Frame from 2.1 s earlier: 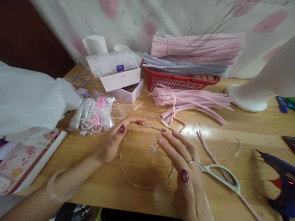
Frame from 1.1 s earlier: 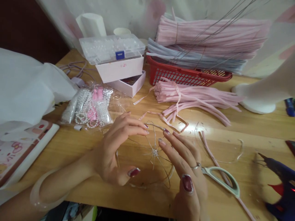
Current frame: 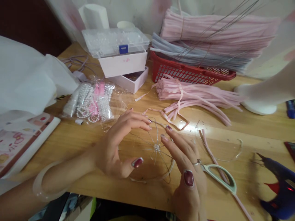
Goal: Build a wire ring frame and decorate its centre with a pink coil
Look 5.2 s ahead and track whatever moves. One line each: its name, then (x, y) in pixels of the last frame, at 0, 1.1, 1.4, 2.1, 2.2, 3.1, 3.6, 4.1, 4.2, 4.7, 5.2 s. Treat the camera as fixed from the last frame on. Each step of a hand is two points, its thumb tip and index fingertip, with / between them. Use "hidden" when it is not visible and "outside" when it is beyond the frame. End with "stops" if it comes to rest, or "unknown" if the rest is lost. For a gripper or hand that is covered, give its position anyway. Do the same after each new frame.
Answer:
left hand: (146, 166)/(153, 132) (148, 173)/(152, 125) (149, 179)/(152, 125) (151, 176)/(150, 128) (151, 175)/(150, 127) (152, 177)/(149, 127) (153, 178)/(150, 128) (152, 178)/(150, 128) (153, 177)/(150, 128) (153, 179)/(150, 129) (123, 160)/(128, 135)
right hand: (185, 170)/(162, 138) (172, 164)/(162, 137) (168, 162)/(162, 137) (169, 162)/(163, 137) (169, 161)/(162, 136) (168, 160)/(162, 135) (168, 162)/(164, 137) (168, 161)/(163, 136) stops

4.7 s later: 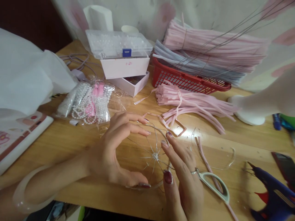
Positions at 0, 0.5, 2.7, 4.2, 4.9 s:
domed silver wire ring frame with spokes: (148, 157) (145, 161) (145, 161) (142, 175) (142, 174)
left hand: (150, 188)/(149, 136) (119, 167)/(128, 143) (104, 187)/(108, 185) (135, 157)/(135, 141) (135, 153)/(136, 138)
right hand: (164, 169)/(161, 144) (163, 169)/(160, 145) (194, 197)/(189, 185) (175, 166)/(168, 152) (173, 165)/(163, 152)

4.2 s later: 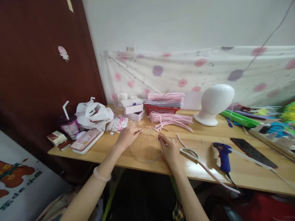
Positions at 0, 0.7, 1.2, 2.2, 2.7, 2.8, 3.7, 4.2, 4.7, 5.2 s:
right hand: (160, 137)/(157, 135) (160, 139)/(155, 136) (162, 138)/(156, 135) (161, 139)/(157, 136) (161, 139)/(158, 137) (161, 139)/(158, 137) (162, 140)/(159, 137) (170, 139)/(166, 135) (159, 137)/(153, 133) (161, 139)/(152, 132)

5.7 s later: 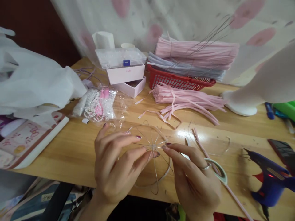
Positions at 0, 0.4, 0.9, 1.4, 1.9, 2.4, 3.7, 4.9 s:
domed silver wire ring frame with spokes: (149, 155) (150, 155) (151, 154) (153, 167) (153, 172) (152, 167) (130, 121) (141, 126)
left hand: (150, 147)/(146, 150) (147, 143)/(154, 143) (152, 144)/(158, 146) (136, 133)/(146, 135) (136, 141)/(146, 147) (133, 134)/(141, 142) unknown
right hand: (176, 156)/(162, 149) (178, 155)/(163, 150) (178, 156)/(166, 148) (199, 159)/(205, 143) (193, 165)/(188, 147) (188, 153)/(182, 136) (185, 140)/(156, 137) (212, 152)/(173, 151)

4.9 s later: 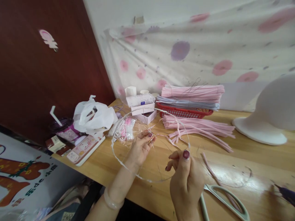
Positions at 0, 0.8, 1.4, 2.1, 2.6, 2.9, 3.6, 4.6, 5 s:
domed silver wire ring frame with spokes: (151, 145) (148, 149) (151, 149) (194, 137) (163, 162) (156, 169) (154, 159) stops
left hand: (151, 131)/(148, 132) (152, 129)/(143, 129) (153, 132)/(148, 134) (159, 132)/(158, 122) (155, 141)/(153, 145) (151, 159)/(151, 161) (152, 158)/(154, 159) (162, 167)/(155, 158) (163, 167)/(155, 158)
right hand: (185, 154)/(169, 159) (182, 157)/(166, 167) (186, 156)/(169, 168) (179, 151)/(183, 158) (194, 167)/(191, 167) (166, 165)/(159, 160) (166, 164)/(161, 159) (166, 166)/(161, 159) (167, 163)/(161, 159)

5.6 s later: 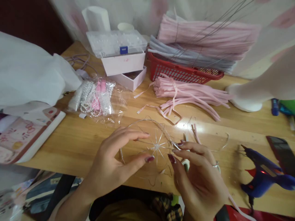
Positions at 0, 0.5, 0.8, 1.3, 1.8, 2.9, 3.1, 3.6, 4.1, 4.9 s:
domed silver wire ring frame with spokes: (149, 152) (153, 162) (154, 149) (147, 148) (151, 160) (153, 156) (153, 157) (153, 165) (150, 166) (149, 145)
left hand: (146, 152)/(148, 138) (149, 157)/(150, 155) (146, 159)/(150, 160) (140, 150)/(147, 147) (146, 152)/(148, 156) (150, 141)/(155, 140) (149, 139)/(159, 142) (152, 149)/(164, 152) (145, 144)/(158, 144) (136, 145)/(141, 130)
right hand: (172, 158)/(174, 153) (168, 161)/(164, 160) (169, 157)/(166, 160) (163, 149)/(156, 148) (163, 152)/(155, 153) (166, 146)/(159, 146) (164, 151)/(154, 149) (164, 151)/(157, 154) (168, 159)/(164, 163) (178, 147)/(175, 147)

